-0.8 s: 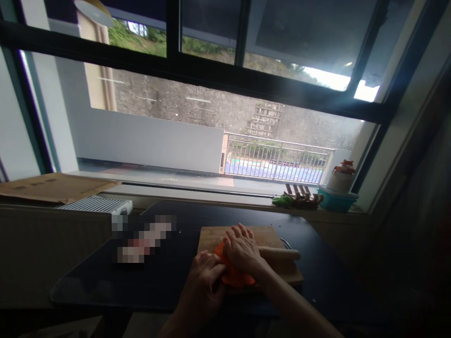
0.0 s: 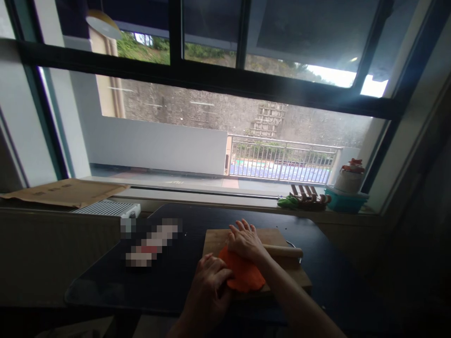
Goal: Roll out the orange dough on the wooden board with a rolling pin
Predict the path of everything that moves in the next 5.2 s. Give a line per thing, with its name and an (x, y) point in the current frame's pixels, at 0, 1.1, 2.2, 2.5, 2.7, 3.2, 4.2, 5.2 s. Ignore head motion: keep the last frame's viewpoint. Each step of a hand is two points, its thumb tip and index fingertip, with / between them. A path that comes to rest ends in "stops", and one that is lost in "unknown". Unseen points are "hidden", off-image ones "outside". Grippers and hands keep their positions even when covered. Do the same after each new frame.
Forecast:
orange dough sheet: (242, 269) (242, 269) (241, 271) (240, 273) (241, 271) (245, 263) (226, 262) (232, 260)
left hand: (226, 283)/(234, 282) (226, 285)/(235, 282) (226, 284)/(235, 282) (227, 284)/(234, 284) (228, 285)/(235, 283) (223, 267)/(233, 263) (231, 281)/(238, 280) (232, 281)/(240, 279)
right hand: (229, 234)/(229, 228) (229, 228)/(229, 227) (227, 233)/(228, 234) (225, 240)/(226, 237) (225, 240)/(225, 238) (240, 225)/(242, 235) (227, 236)/(229, 231) (232, 220)/(234, 220)

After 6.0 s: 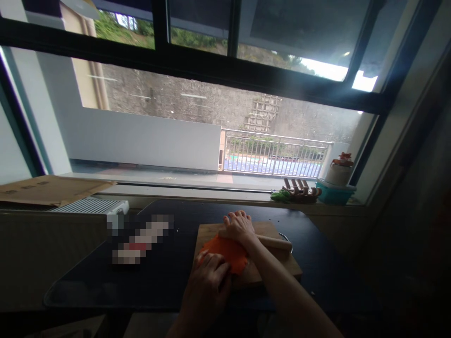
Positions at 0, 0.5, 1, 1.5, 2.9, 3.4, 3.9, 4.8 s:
orange dough sheet: (225, 254) (225, 253) (221, 258) (222, 217) (217, 250) (223, 247) (209, 241) (218, 270)
wooden rolling pin: (256, 240) (253, 235) (263, 235) (268, 232) (258, 246) (257, 234) (258, 230) (252, 252)
left hand: (226, 273)/(233, 270) (226, 266)/(227, 258) (219, 248)/(217, 241) (219, 224)/(226, 219) (222, 267)/(225, 265) (217, 261)/(226, 262) (195, 237)/(185, 227) (190, 274)/(209, 258)
right hand: (224, 219)/(227, 220) (230, 208)/(231, 211) (244, 214)/(246, 227) (250, 214)/(252, 223) (228, 228)/(228, 227) (236, 217)/(238, 226) (238, 210)/(239, 223) (231, 231)/(228, 230)

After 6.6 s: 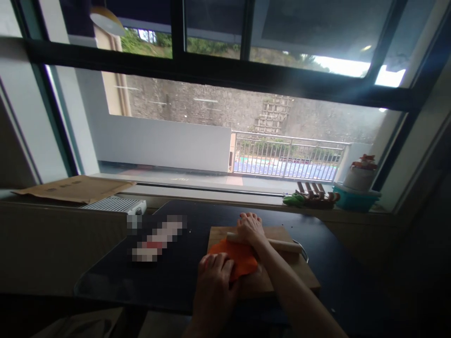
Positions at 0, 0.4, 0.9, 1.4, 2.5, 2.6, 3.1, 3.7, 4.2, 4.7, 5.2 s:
orange dough sheet: (235, 258) (235, 257) (231, 257) (230, 258) (249, 249) (247, 254) (252, 256) (249, 266) (249, 262) (252, 259) (253, 250)
wooden rolling pin: (264, 243) (263, 243) (265, 249) (264, 248) (276, 242) (276, 243) (273, 248) (272, 250) (273, 247) (271, 240) (271, 237)
left hand: (236, 273)/(237, 266) (235, 273)/(236, 265) (236, 273)/(235, 267) (235, 273)/(236, 266) (250, 266)/(254, 263) (238, 272)/(246, 261) (236, 268)/(246, 261) (235, 282)/(248, 264) (239, 282)/(248, 269) (239, 281)/(249, 268) (235, 264)/(241, 262)
right hand: (240, 219)/(240, 218) (238, 223)/(239, 223) (234, 230)/(236, 231) (234, 227)/(236, 230) (264, 222)/(263, 230) (263, 225)/(262, 234) (253, 227)/(254, 236) (246, 231)/(247, 228) (246, 227)/(247, 225) (248, 220)/(250, 220) (250, 215)/(251, 217)

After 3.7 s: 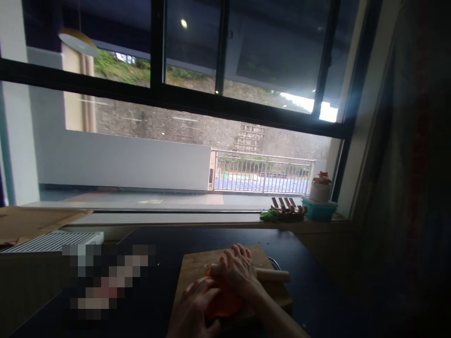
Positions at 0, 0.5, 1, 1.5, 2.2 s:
orange dough sheet: (225, 297) (225, 292) (229, 287) (230, 276) (219, 263)
wooden rolling pin: (250, 273) (251, 269) (249, 262) (249, 258) (256, 255)
left hand: (209, 320)/(224, 295) (214, 318)/(224, 300) (214, 317)/(225, 299) (210, 297)/(216, 293) (205, 285)/(213, 260)
right hand: (223, 256)/(224, 252) (223, 252)/(225, 248) (225, 243)/(227, 243) (227, 238)/(229, 239) (239, 235)/(238, 237)

